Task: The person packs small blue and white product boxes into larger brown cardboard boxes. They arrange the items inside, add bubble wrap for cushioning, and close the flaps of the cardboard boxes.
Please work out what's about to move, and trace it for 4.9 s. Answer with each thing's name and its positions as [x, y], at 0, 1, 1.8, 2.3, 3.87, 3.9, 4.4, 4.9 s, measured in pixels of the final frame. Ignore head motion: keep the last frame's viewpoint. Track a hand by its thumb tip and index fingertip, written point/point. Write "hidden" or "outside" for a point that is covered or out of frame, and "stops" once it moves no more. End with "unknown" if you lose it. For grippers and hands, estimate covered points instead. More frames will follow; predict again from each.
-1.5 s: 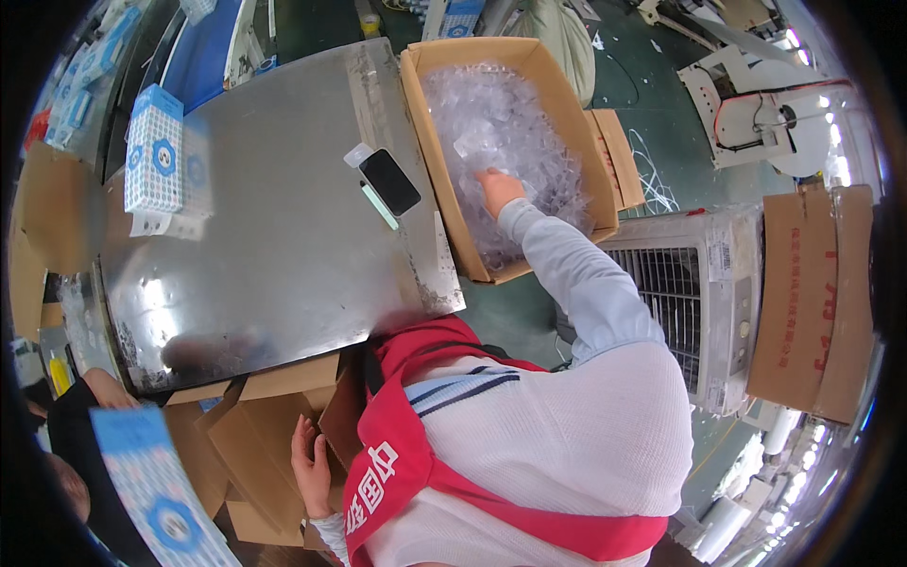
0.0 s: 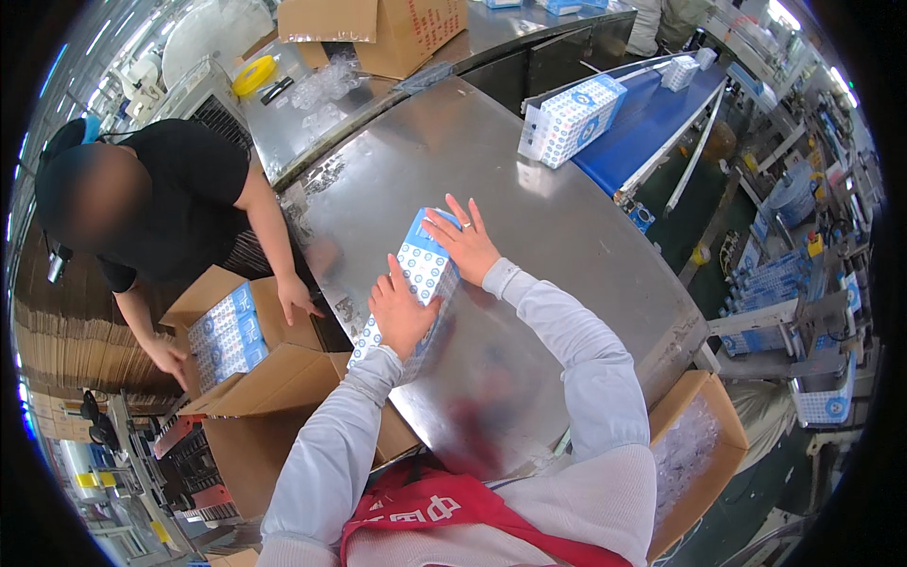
blue and white product box: [411, 291] [246, 466] [324, 464] [328, 474] stops
blue and white product box: [572, 120] [283, 325] [317, 445] stops
blue and white product box: [680, 72] [680, 72] [680, 72] [546, 133] [263, 445] [261, 444] [273, 446] [276, 434]
clear plastic piece: hidden hidden hidden hidden hidden hidden [439, 446] [345, 436]
left hand: [438, 300]/[389, 258] [275, 486]/[249, 446] [352, 482]/[343, 462] [325, 435]/[324, 429] [322, 453]/[315, 419] [323, 452]/[315, 419] [322, 442]/[316, 414] [322, 423]/[316, 397]
right hand: [457, 249]/[427, 222] [328, 275]/[336, 268] [328, 475]/[313, 463] [496, 158]/[486, 126] [710, 464]/[713, 457] [716, 464]/[720, 456] [442, 454]/[442, 427] [326, 421]/[331, 420]

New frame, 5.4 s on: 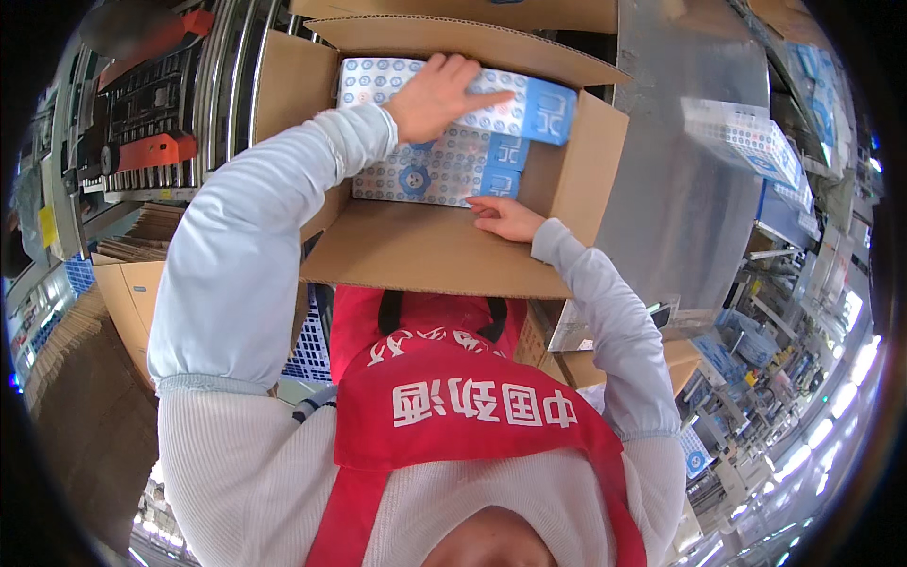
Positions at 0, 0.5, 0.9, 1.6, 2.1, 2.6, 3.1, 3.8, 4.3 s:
blue and white product box: [453, 99] [446, 106] [453, 100] [507, 119] stops
blue and white product box: [740, 139] [740, 139] [740, 139] [688, 111] [680, 112] [703, 122] [703, 154] [689, 141] [731, 115]
blue and white product box: [794, 191] [794, 191] [794, 191] [794, 191] [746, 163] [722, 198] [747, 222] [685, 176] [735, 182]
blue and white product box: [812, 238] [812, 238] [812, 238] [812, 238] [812, 238] [812, 238] [766, 195] [700, 213] [756, 236]
left hand: [450, 105]/[511, 98] [450, 133]/[470, 108] [413, 112]/[430, 92] [616, 124]/[650, 95] [607, 111]/[621, 73] [596, 136]/[609, 87] [622, 146]/[629, 80] [619, 130]/[583, 118] [628, 153]/[625, 105]
right hand: [474, 222]/[466, 200] [514, 211]/[497, 181] [511, 190]/[503, 162] [622, 110]/[635, 48] [674, 105]/[687, 106] [631, 101]/[650, 84] [725, 119]/[733, 126] [651, 207]/[633, 201] [648, 242]/[648, 215]

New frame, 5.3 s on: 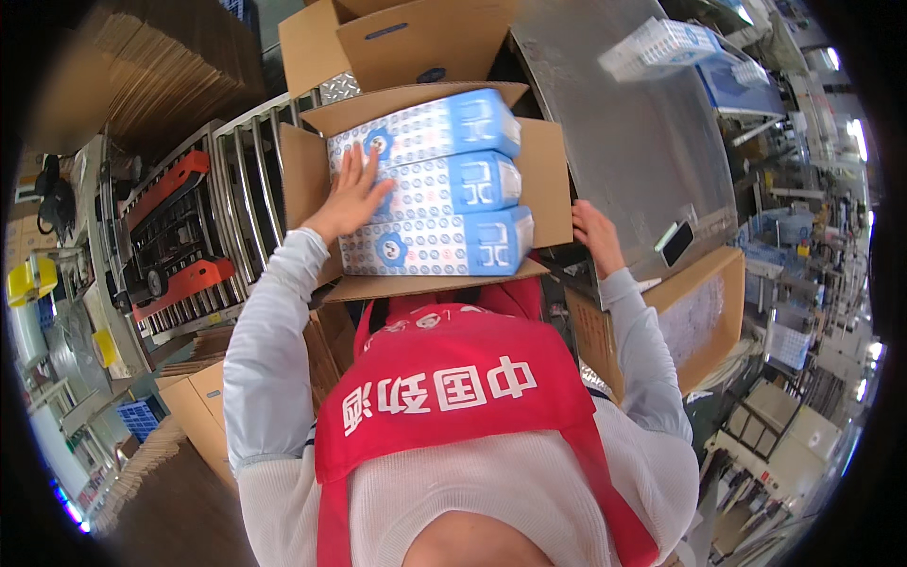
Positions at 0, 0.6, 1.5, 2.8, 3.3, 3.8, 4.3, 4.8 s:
brown cardboard shipping carton: [422, 191] [413, 194] [406, 198] [362, 264] [320, 258] [147, 250] [150, 280] [150, 280]
blue and white product box: [425, 130] [440, 131] [394, 147] hidden hidden hidden hidden hidden
blue and white product box: [428, 189] [449, 184] [409, 198] [377, 216] hidden hidden hidden hidden
blue and white product box: [435, 244] [446, 242] [417, 249] hidden hidden hidden hidden hidden
brown cardboard shipping carton: [206, 411] [206, 411] [206, 411] [206, 411] [206, 411] [206, 411] [206, 411] [256, 468]
left hand: [389, 187]/[372, 150] [316, 250]/[309, 234] [306, 271]/[304, 260] [361, 263]/[295, 238] [325, 204]/[277, 181] [195, 207]/[174, 198] [271, 284]/[228, 274] [317, 388]/[292, 379]
right hand: [583, 207]/[575, 200] [496, 178]/[495, 185] [439, 148]/[469, 117] [411, 176]/[418, 152] [479, 197]/[469, 198] [247, 157]/[259, 142] [313, 198]/[316, 211] [542, 225]/[541, 230]

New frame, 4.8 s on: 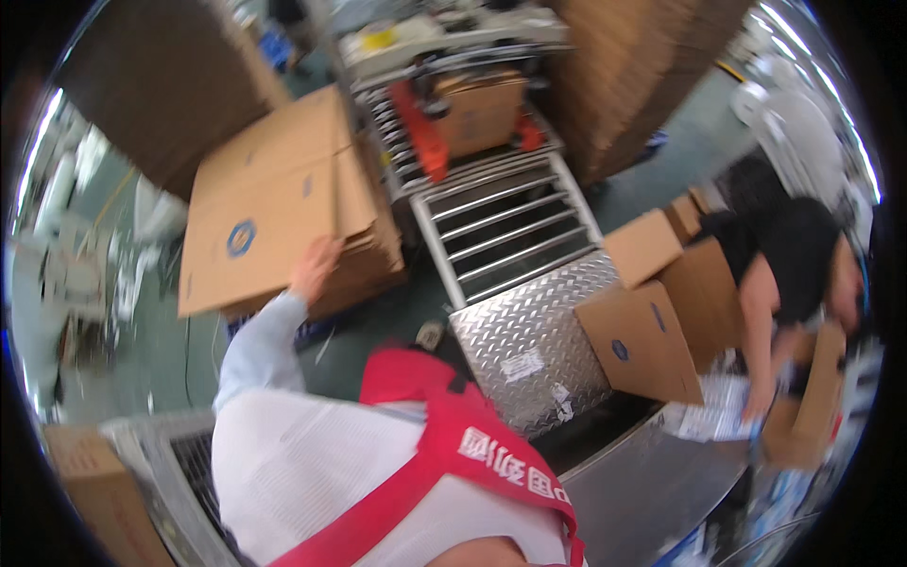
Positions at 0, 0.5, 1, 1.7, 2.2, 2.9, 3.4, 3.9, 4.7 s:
brown cardboard shipping carton: [262, 206] [524, 373] [557, 333] [572, 372] [551, 322] [535, 322] [510, 292] [555, 364] [604, 441]
left hand: [326, 269]/[337, 241] [647, 416]/[595, 374] [518, 207]/[488, 147] [526, 369]/[566, 313] [517, 275]/[553, 251] [504, 253]/[517, 239] [497, 204]/[499, 209] [511, 253]/[508, 256] [592, 474]/[604, 464]
right hand: [510, 443]/[504, 444] [535, 398]/[572, 388] [567, 436]/[583, 445] [578, 372]/[611, 350] [616, 353]/[615, 354] [447, 251]/[457, 263] [517, 357]/[512, 375] [563, 411]/[554, 419] [673, 463]/[699, 454]

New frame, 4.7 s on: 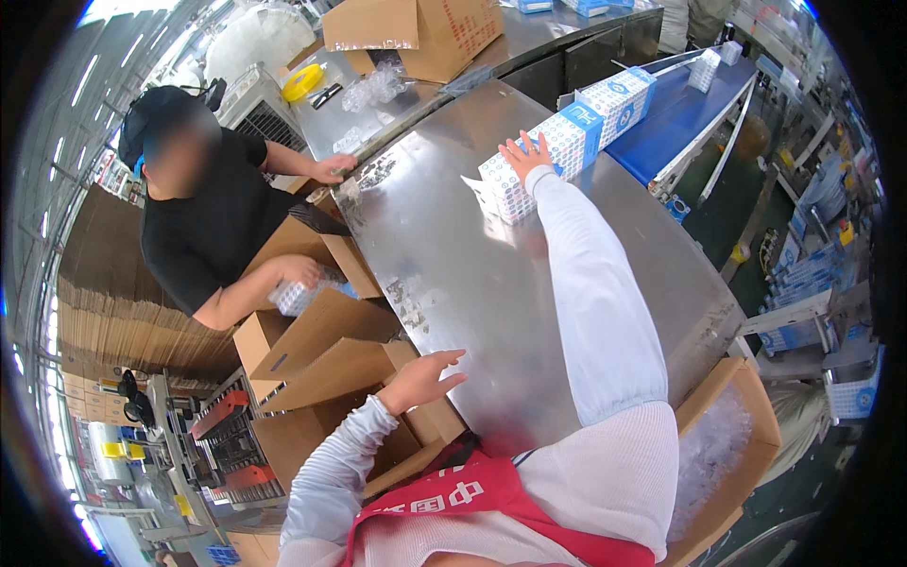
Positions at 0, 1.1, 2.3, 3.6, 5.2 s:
blue and white product box: [536, 167] [337, 367] [396, 454] stops
blue and white product box: [614, 105] [512, 227] [385, 425] stops
cardboard box of clear plastic pieces: [716, 454] [716, 454] [716, 454] [680, 455] [709, 461]
cardboard box holding blue fabric: [686, 536] [686, 536] [686, 536] [699, 513] [688, 491]
left hand: [463, 379]/[462, 352] [334, 437]/[287, 391] [337, 415]/[338, 397] [761, 437]/[771, 405] [767, 431]/[776, 410]
right hand: [516, 185]/[499, 147] [510, 226]/[525, 175] [371, 369]/[363, 351] [718, 486]/[717, 484] [692, 527]/[691, 534]

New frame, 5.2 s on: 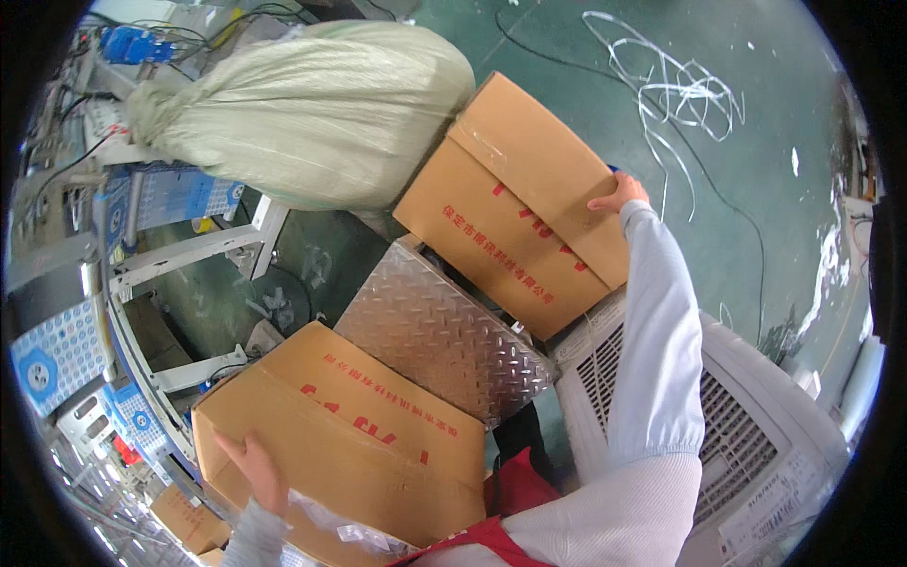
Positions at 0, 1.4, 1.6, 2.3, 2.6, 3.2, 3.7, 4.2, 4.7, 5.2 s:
blue and white product box: hidden hidden hidden hidden hidden [258, 559] [250, 547] outside outside outside
cardboard box of clear plastic pieces: [347, 454] [346, 506] [342, 532] [375, 500] [343, 532] stops
cardboard box holding blue fabric: [517, 206] [414, 518] [424, 545] [422, 554] stops
left hand: [245, 433]/[216, 421] [244, 442]/[247, 418] [295, 519]/[266, 489] outside outside outside outside [327, 564]/[306, 566] outside [425, 566]/outside
right hand: [590, 208]/[614, 181] [399, 528]/[400, 489] [396, 536]/[394, 496] [390, 565]/[388, 560] outside [306, 559]/[299, 562] [286, 543]/[278, 539] [362, 502]/[356, 492] [382, 491]/[371, 482] [383, 503]/[380, 499]

